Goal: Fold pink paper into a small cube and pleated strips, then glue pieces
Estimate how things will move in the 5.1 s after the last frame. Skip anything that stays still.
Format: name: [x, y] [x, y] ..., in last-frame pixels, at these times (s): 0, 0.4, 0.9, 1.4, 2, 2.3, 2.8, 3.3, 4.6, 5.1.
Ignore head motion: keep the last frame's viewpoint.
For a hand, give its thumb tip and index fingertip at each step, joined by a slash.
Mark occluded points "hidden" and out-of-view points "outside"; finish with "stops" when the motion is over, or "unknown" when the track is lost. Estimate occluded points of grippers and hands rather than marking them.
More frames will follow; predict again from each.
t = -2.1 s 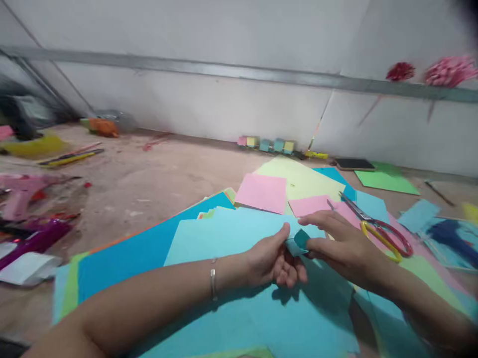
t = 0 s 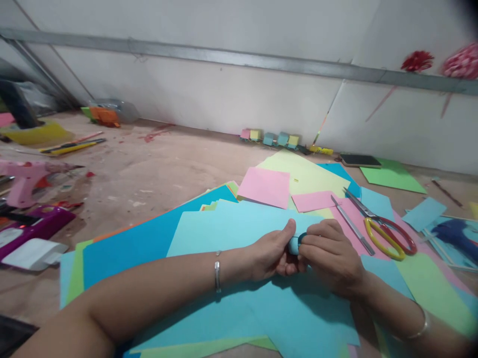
small light blue paper box: [295, 245] [295, 243] [294, 243] [326, 162] [319, 176] stops
pink square paper sheet: [265, 187] [265, 187] [265, 187] [265, 187] [262, 187] [270, 185] [370, 236] outside [362, 300] [337, 260]
left hand: [289, 214]/[300, 264] [284, 211]/[301, 257] [286, 209]/[302, 254] [326, 271]/[324, 277] [309, 327]/[324, 313] [327, 303]/[322, 294] [307, 249]/[304, 244] [296, 214]/[301, 221] [328, 277]/[327, 253] [312, 241]/[303, 239]
right hand: [305, 249]/[306, 266] [307, 245]/[300, 246] [302, 247]/[302, 252] [327, 166]/[326, 167] [282, 170]/[285, 168] [296, 166]/[298, 171] [376, 223]/[372, 210] [419, 247]/[399, 227] [352, 250]/[348, 245] [326, 275]/[320, 232]

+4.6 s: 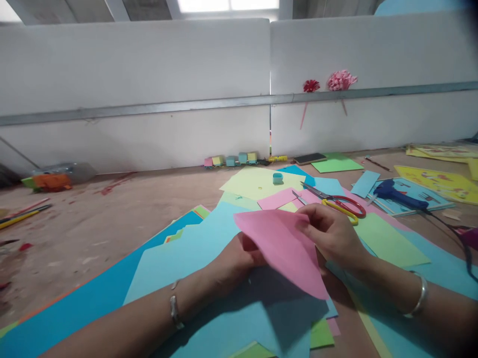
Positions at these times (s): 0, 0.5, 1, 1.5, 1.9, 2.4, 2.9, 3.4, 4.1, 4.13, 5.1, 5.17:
pink square paper sheet: [282, 246] [265, 225] [265, 219] [266, 226] [256, 228] [273, 254] [276, 298] [275, 294] [247, 232] [245, 232] [259, 225] [259, 226]
left hand: [279, 251]/[281, 233] [264, 227]/[261, 230] [253, 217]/[251, 225] [238, 203]/[254, 208] [266, 228]/[266, 216] [270, 249]/[272, 213] [276, 243]/[274, 246] [265, 224]/[272, 237] [242, 208]/[243, 211] [242, 209]/[244, 211] [251, 212]/[262, 212] [251, 211]/[263, 213]
right hand: [295, 221]/[295, 219] [280, 252]/[275, 220] [292, 241]/[292, 245] [309, 213]/[291, 212] [302, 218]/[287, 215] [292, 218]/[292, 232] [288, 260]/[297, 271] [284, 254]/[292, 267] [302, 223]/[306, 234] [301, 223]/[302, 229] [285, 234]/[278, 237] [284, 234]/[278, 237]

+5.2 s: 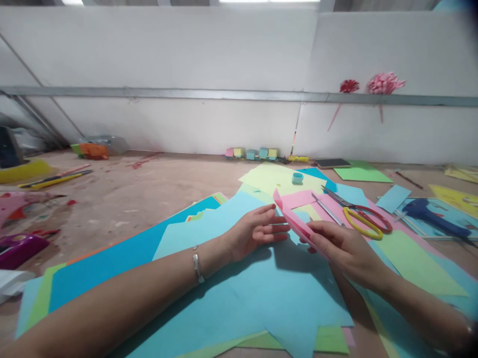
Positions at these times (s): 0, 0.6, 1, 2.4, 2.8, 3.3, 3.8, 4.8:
pink square paper sheet: [294, 221] [284, 229] [283, 236] [297, 237] [293, 217] [295, 215] [295, 214] [284, 247]
left hand: [277, 205]/[286, 210] [277, 220]/[281, 215] [281, 218]/[284, 216] [300, 260]/[291, 224] [280, 229]/[280, 209] [285, 236]/[275, 232] [281, 226]/[270, 234] [278, 224]/[280, 223]
right hand: [309, 235]/[300, 236] [311, 227]/[306, 214] [316, 246]/[295, 252] [311, 233]/[339, 250] [327, 244]/[324, 236] [324, 224]/[329, 233] [322, 222]/[330, 230] [312, 245]/[313, 247]

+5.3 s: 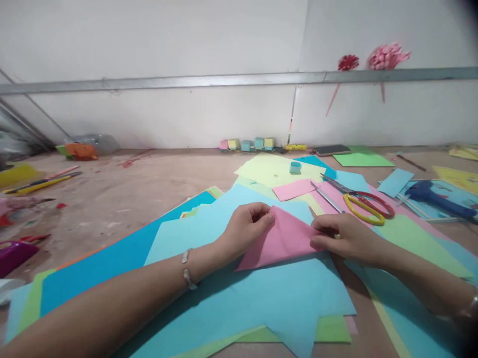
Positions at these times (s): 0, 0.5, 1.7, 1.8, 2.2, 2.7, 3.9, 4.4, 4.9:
pink square paper sheet: [282, 240] [294, 272] [285, 239] [286, 240] [288, 240] [288, 240] [286, 236] [282, 243] [282, 240]
left hand: [275, 218]/[273, 223] [284, 238]/[289, 246] [270, 237]/[278, 234] [268, 239]/[278, 235] [266, 243]/[276, 240] [268, 241]/[279, 240] [283, 267]/[285, 275] [248, 304]/[243, 321] [300, 335]/[295, 271]
right hand: [311, 240]/[322, 246] [307, 241]/[309, 251] [284, 213]/[287, 220] stops

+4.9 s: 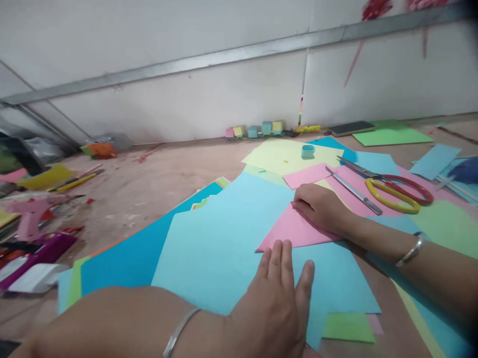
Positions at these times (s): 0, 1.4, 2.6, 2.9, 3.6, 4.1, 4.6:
pink square paper sheet: [293, 230] [321, 228] [321, 230] [312, 231] [297, 239] [300, 224] [324, 190]
left hand: [314, 326]/[308, 262] [301, 239]/[311, 223] [301, 239]/[312, 225] [298, 231]/[308, 212] [280, 188]/[286, 184] [269, 202]/[275, 188] [267, 182]/[283, 198]
right hand: [294, 201]/[298, 207] [334, 270]/[304, 247] [377, 257]/[356, 238] [345, 233]/[342, 237] [334, 206]/[326, 213] [331, 207]/[316, 213] [343, 190]/[342, 199]

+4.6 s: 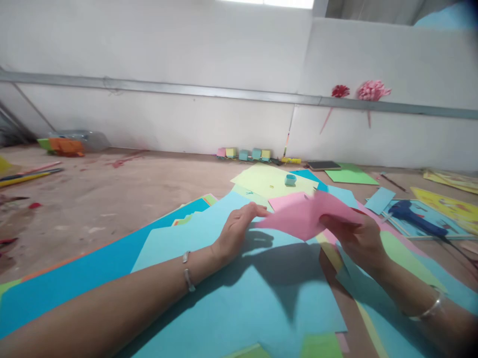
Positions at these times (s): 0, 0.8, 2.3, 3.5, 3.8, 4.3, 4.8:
pink square paper sheet: [305, 216] [292, 230] [303, 245] [289, 234] [280, 235] stops
left hand: [259, 205]/[271, 220] [276, 220]/[269, 221] [278, 240]/[278, 253] [267, 222]/[271, 220] [260, 221]/[266, 222] [258, 222]/[264, 224] [254, 222]/[264, 224]
right hand: [319, 217]/[318, 225] [306, 233]/[305, 229] [309, 244]/[303, 238] [314, 217]/[312, 222] [303, 217]/[303, 224] [301, 220]/[299, 227] [301, 220]/[299, 225]

